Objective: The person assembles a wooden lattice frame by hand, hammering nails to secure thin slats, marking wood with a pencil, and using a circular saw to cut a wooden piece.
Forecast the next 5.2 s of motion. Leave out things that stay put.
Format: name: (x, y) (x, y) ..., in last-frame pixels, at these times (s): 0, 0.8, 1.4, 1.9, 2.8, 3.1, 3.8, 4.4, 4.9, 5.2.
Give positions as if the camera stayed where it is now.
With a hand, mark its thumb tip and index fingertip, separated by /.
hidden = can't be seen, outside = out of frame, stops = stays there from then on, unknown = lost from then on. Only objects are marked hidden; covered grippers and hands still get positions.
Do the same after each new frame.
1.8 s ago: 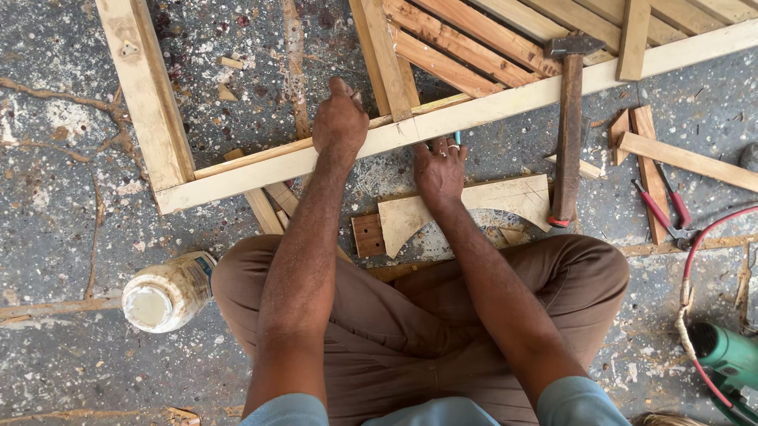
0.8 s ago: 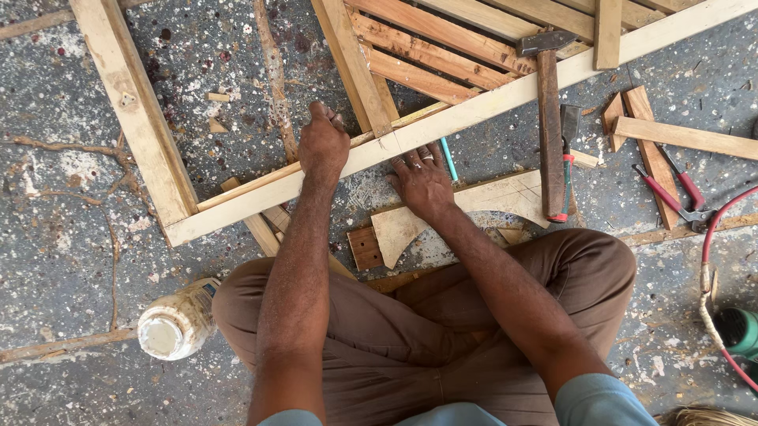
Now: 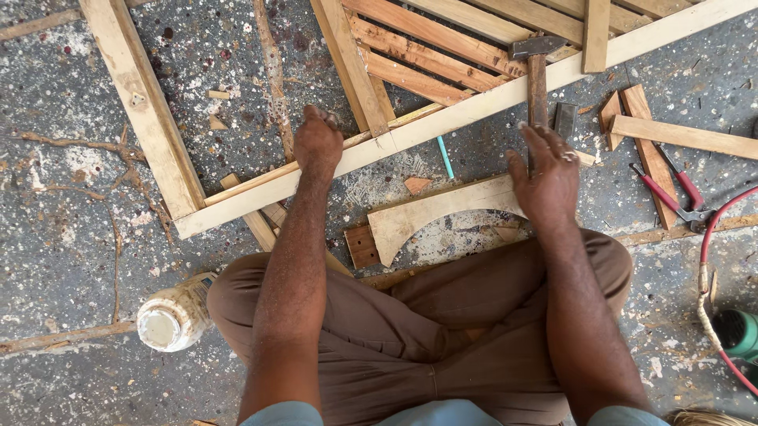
hammer with wooden handle: (538, 101) (537, 108) (536, 106) (539, 95) (392, 75) (397, 70) (441, 91) (393, 70) (380, 77) (379, 77)
wooden lattice frame: (420, 59) (399, 46) stops
left hand: (328, 124)/(320, 119) (369, 67)/(369, 63) (372, 69)/(372, 64) (376, 67)/(374, 60) (370, 70)/(351, 39) (368, 67)/(350, 35) (377, 45)/(319, 15) (372, 43)/(319, 16) stops
right hand: (509, 155)/(526, 128) (519, 154)/(555, 121) (520, 148)/(554, 120) (522, 151)/(540, 120) (412, 122)/(418, 86) (415, 120)/(423, 84) (443, 139)/(462, 106) (414, 125)/(423, 92) (406, 124)/(410, 92) (404, 124)/(408, 93)

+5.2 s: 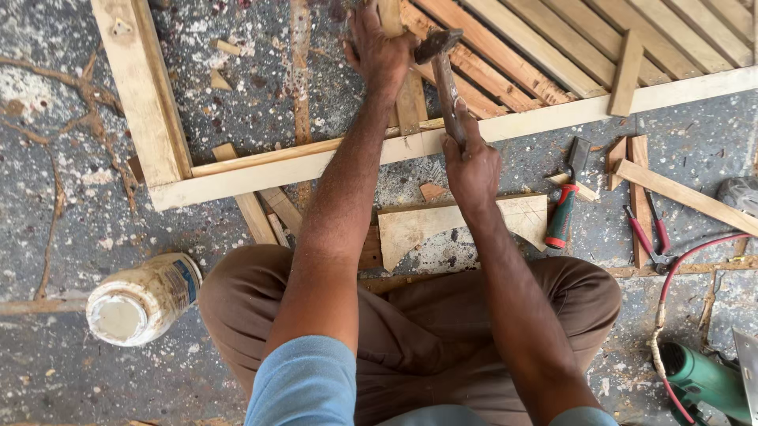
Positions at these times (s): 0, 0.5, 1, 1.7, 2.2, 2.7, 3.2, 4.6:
hammer with wooden handle: (447, 85) (473, 69) (454, 82) (457, 80) (441, 90) (463, 77) (505, 150) (466, 179)
left hand: (416, 40)/outside (418, 34)/outside (416, 37)/outside (414, 41)/outside (410, 35)/outside (405, 45)/outside (416, 50)/(366, 2) (666, 183)/(666, 177)
right hand: (452, 137)/(465, 107) (460, 126)/(482, 95) (458, 129)/(477, 96) (456, 125)/(473, 92) (454, 131)/(462, 105) (457, 133)/(472, 101) (493, 191)/(518, 158) (474, 230)/(487, 200)

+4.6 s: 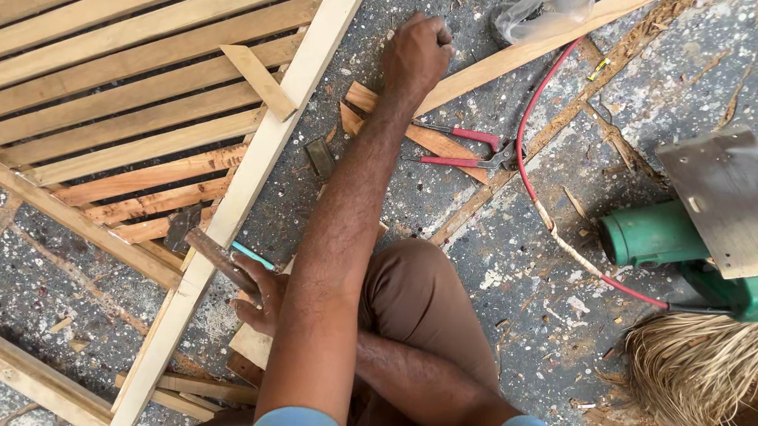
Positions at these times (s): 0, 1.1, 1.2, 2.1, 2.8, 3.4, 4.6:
hammer with wooden handle: (213, 253) (227, 232) (223, 230) (219, 245) (135, 231) (79, 228) (52, 216)
small metal nail: hidden (110, 206) (107, 207) (104, 212) (93, 207) (84, 203) hidden
left hand: (451, 51)/(442, 48) (93, 204)/(79, 198) (91, 200)/(83, 198) (94, 202)/(85, 204) (96, 199)/(69, 201) (103, 199)/(51, 203) (118, 195)/(63, 213)
right hand: (270, 276)/(268, 240) (234, 272)/(244, 222) (234, 272)/(247, 222) (232, 284)/(241, 236) (176, 264)/(160, 227) (136, 245)/(99, 223) (122, 239)/(79, 220)

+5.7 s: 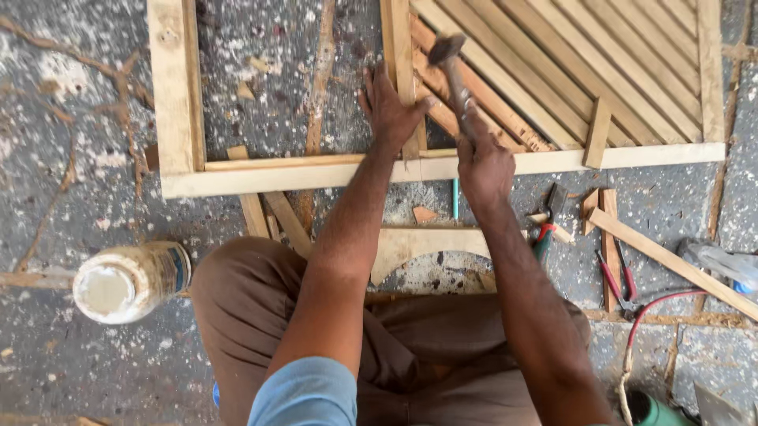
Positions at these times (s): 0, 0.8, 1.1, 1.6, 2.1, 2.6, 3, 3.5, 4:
hammer with wooden handle: (456, 88) (456, 99) (506, 169) (533, 194) (476, 176) (473, 165) (478, 161) (469, 154) (518, 188)
left hand: (432, 96)/(378, 57) (430, 96)/(379, 60) (417, 86)/(381, 60) (401, 109)/(386, 83) (629, 197)/(631, 192) (634, 221)/(635, 218) (614, 223)/(616, 221) (605, 208)/(615, 211) (435, 96)/(440, 88)
right hand: (459, 133)/(472, 102) (462, 148)/(475, 120) (491, 208)/(514, 184) (517, 226)/(536, 205) (456, 233)/(464, 213) (453, 231)/(457, 212) (460, 235)/(463, 216) (468, 231)/(471, 217) (501, 217)/(524, 194)

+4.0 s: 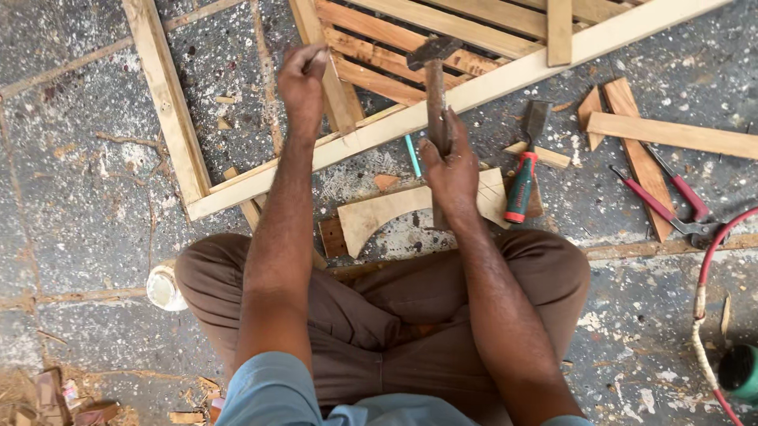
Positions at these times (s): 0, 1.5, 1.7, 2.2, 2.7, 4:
hammer with wooden handle: (436, 106) (411, 113) (384, 97) (333, 72) (333, 74) (334, 64)
left hand: (330, 53)/(331, 43) (333, 63)/(329, 57) (334, 64)/(326, 55) (331, 66)/(306, 48) (333, 61)/(314, 49) (357, 81)/(296, 46)
right hand: (424, 145)/(452, 109) (408, 154)/(431, 119) (393, 144)/(405, 107) (358, 112)/(354, 78) (357, 110)/(352, 77) (360, 96)/(354, 66)

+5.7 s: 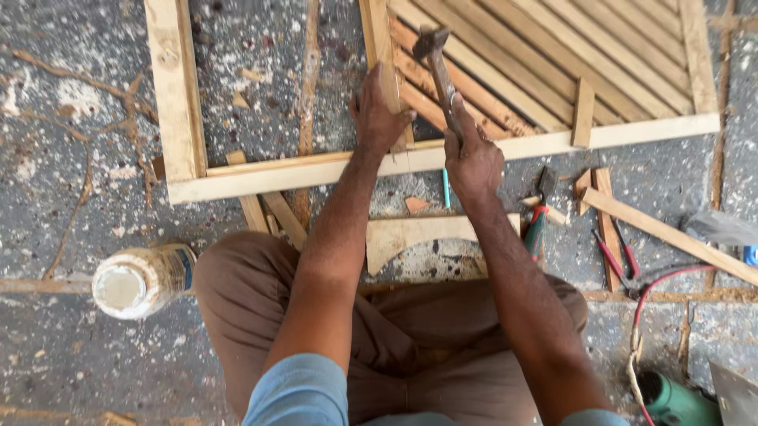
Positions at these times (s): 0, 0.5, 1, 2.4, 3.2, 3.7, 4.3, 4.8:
hammer with wooden handle: (442, 83) (544, 192) (624, 276) (583, 259) stops
left hand: (415, 118)/(376, 64) (419, 124)/(402, 86) (386, 206)/(367, 197) (377, 202)/(366, 170) (378, 131)/(367, 132) (372, 133)/(360, 136) (376, 132)/(361, 137) (381, 116)/(358, 118)
right hand: (445, 138)/(452, 105) (525, 217)/(543, 192) (595, 256)/(612, 256) (508, 203)/(512, 190) (510, 205)/(515, 191) (503, 210)/(509, 196) (501, 203)/(505, 190) (491, 205)/(495, 192)

